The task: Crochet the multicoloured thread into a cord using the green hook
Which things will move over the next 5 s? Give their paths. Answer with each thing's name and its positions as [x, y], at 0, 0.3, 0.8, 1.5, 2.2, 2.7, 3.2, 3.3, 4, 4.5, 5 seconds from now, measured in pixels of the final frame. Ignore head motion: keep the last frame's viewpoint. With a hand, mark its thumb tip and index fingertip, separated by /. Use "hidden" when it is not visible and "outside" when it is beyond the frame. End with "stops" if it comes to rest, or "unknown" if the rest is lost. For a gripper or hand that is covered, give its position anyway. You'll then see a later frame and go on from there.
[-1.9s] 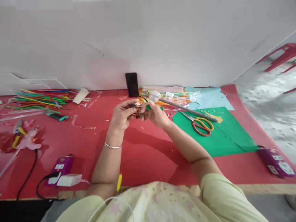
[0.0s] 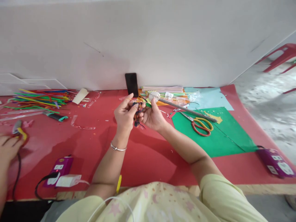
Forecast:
green crochet hook: [149, 105] [149, 105] [150, 106] [154, 110] [157, 115] [158, 115] [159, 118] [160, 116] [155, 110] [148, 108] [149, 106]
multicoloured thread cord: [137, 116] [139, 110] [135, 114] [133, 116] [135, 112] [136, 114] [136, 115] [136, 115] [137, 117] [136, 116] [137, 114]
left hand: [140, 103]/[134, 94] [138, 106]/[136, 97] [135, 105]/[133, 98] [136, 109]/[135, 100] [133, 111]/[135, 102] [133, 113]/[137, 103] [135, 115]/[139, 104] [135, 115]/[139, 105] [137, 113]/[137, 102] [140, 109]/[137, 100] [139, 104]/[135, 96]
right hand: [152, 93]/[143, 107] [151, 94]/[146, 108] [154, 92]/[143, 108] [151, 108]/[141, 113] [146, 113]/[139, 117] [147, 112]/[141, 119] [146, 116]/[139, 120] [147, 115]/[140, 121] [151, 104]/[146, 116] [146, 100]/[141, 112] [148, 95]/[143, 108]

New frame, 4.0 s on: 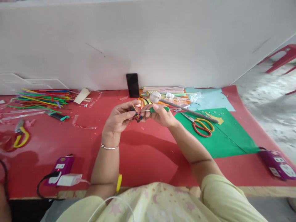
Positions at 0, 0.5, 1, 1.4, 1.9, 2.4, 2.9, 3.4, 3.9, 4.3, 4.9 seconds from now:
green crochet hook: [156, 110] [149, 108] [150, 106] [150, 106] [149, 106] [150, 106] [152, 107] [156, 110] [157, 113] [152, 107] [153, 105]
multicoloured thread cord: [138, 117] [137, 116] [138, 114] [139, 114] [139, 111] [139, 115] [138, 117] [136, 120] [134, 122] [139, 114] [138, 109]
left hand: [138, 113]/[139, 102] [141, 109]/[138, 100] [140, 105]/[136, 96] [139, 106]/[136, 96] [140, 104]/[133, 93] [140, 106]/[133, 93] [138, 108]/[137, 97] [136, 109]/[136, 98] [133, 113]/[136, 100] [139, 108]/[135, 98] [139, 107]/[135, 95]
right hand: [152, 104]/[147, 116] [147, 101]/[142, 112] [149, 95]/[144, 108] [149, 95]/[143, 109] [149, 94]/[145, 108] [153, 93]/[144, 108] [153, 96]/[143, 106] [155, 108]/[145, 114] [153, 115]/[144, 114] [149, 96]/[141, 108] [155, 93]/[145, 107]

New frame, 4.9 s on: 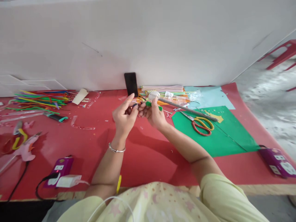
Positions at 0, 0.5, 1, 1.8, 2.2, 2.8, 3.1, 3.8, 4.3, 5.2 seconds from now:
green crochet hook: [152, 105] [152, 110] [154, 109] [151, 121] [149, 122] [150, 122] [151, 121] [158, 113] [152, 111] [152, 114]
multicoloured thread cord: [136, 109] [144, 122] [146, 118] [137, 106] [137, 105] [136, 106] [135, 110] [135, 112] [138, 117] [138, 111]
left hand: [137, 106]/[133, 94] [140, 116]/[143, 108] [139, 116]/[142, 107] [138, 107]/[134, 99] [137, 104]/[132, 100] [139, 107]/[133, 97] [139, 113]/[138, 103] [134, 113]/[135, 105] [134, 114]/[137, 105] [140, 110]/[137, 101]
right hand: [153, 92]/[143, 106] [145, 103]/[150, 116] [150, 103]/[150, 114] [141, 116]/[138, 114] [138, 117]/[137, 112] [139, 115]/[138, 112] [139, 122]/[136, 113] [146, 111]/[143, 119] [148, 106]/[146, 115] [146, 114]/[141, 114]

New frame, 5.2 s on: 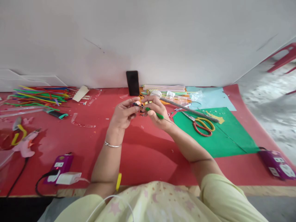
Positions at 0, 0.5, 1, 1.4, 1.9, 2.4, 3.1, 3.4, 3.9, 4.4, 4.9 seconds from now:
green crochet hook: [154, 113] [154, 115] [154, 113] [156, 113] [158, 111] [157, 111] [157, 108] [157, 109] [156, 110] [156, 108] [156, 107]
multicoloured thread cord: [140, 110] [140, 111] [138, 112] [139, 113] [139, 113] [140, 112] [139, 107] [139, 106] [139, 104] [140, 104] [137, 116]
left hand: [142, 109]/[139, 100] [143, 106]/[139, 99] [140, 106]/[138, 98] [142, 106]/[138, 97] [137, 100]/[137, 99] [141, 106]/[137, 97] [142, 107]/[137, 94] [142, 107]/[137, 92] [144, 102]/[136, 91] [143, 102]/[135, 91] [140, 108]/[137, 95]
right hand: [149, 113]/[143, 113] [146, 112]/[142, 113] [145, 110]/[142, 113] [147, 107]/[141, 113] [149, 104]/[143, 112] [146, 106]/[142, 112] [149, 101]/[143, 106] [151, 101]/[143, 108] [153, 102]/[145, 107] unknown

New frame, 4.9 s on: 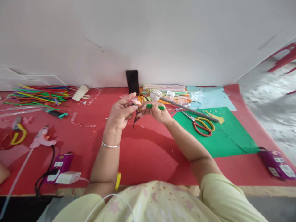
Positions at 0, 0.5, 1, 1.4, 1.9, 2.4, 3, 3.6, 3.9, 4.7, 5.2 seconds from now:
green crochet hook: [155, 107] [155, 109] [154, 112] [156, 112] [156, 114] [158, 111] [152, 105] [156, 106] [156, 106] [157, 108] [158, 105]
multicoloured thread cord: [136, 116] [135, 116] [140, 117] [137, 117] [132, 117] [133, 115] [135, 106] [139, 115] [137, 113] [137, 115] [138, 115]
left hand: [139, 108]/[137, 95] [140, 106]/[133, 89] [141, 107]/[140, 97] [137, 108]/[135, 92] [133, 110]/[133, 94] [135, 110]/[135, 94] [139, 102]/[125, 86] [137, 107]/[135, 90] [139, 105]/[135, 88] [138, 108]/[136, 91] [141, 108]/[137, 93]
right hand: [153, 104]/[142, 109] [148, 110]/[141, 111] [148, 118]/[141, 113] [146, 120]/[141, 112] [145, 123]/[140, 113] [151, 117]/[145, 117] [155, 93]/[142, 104] [155, 102]/[145, 110] [156, 100]/[142, 109] [154, 109]/[144, 110] [155, 100]/[144, 110]

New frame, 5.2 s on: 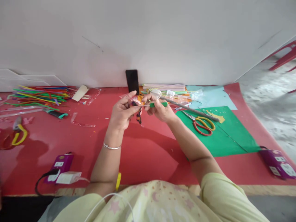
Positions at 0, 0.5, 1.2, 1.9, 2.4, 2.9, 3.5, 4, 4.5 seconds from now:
green crochet hook: [158, 105] [155, 106] [154, 108] [151, 110] [150, 99] [150, 100] [152, 100] [155, 102] [158, 101]
multicoloured thread cord: [138, 115] [140, 108] [140, 110] [137, 111] [137, 108] [137, 108] [138, 109] [140, 109] [144, 110]
left hand: [141, 108]/[137, 93] [138, 102]/[133, 90] [141, 99]/[135, 90] [137, 102]/[134, 94] [138, 99]/[133, 100] [139, 99]/[134, 101] [139, 100]/[134, 101] [140, 100]/[135, 101] [142, 102]/[138, 102]
right hand: [155, 100]/[144, 110] [152, 97]/[142, 108] [150, 101]/[142, 110] [139, 111]/[141, 108] [140, 106]/[138, 107] [140, 105]/[139, 108] [141, 105]/[140, 109] [140, 106]/[140, 110] [145, 102]/[146, 104]

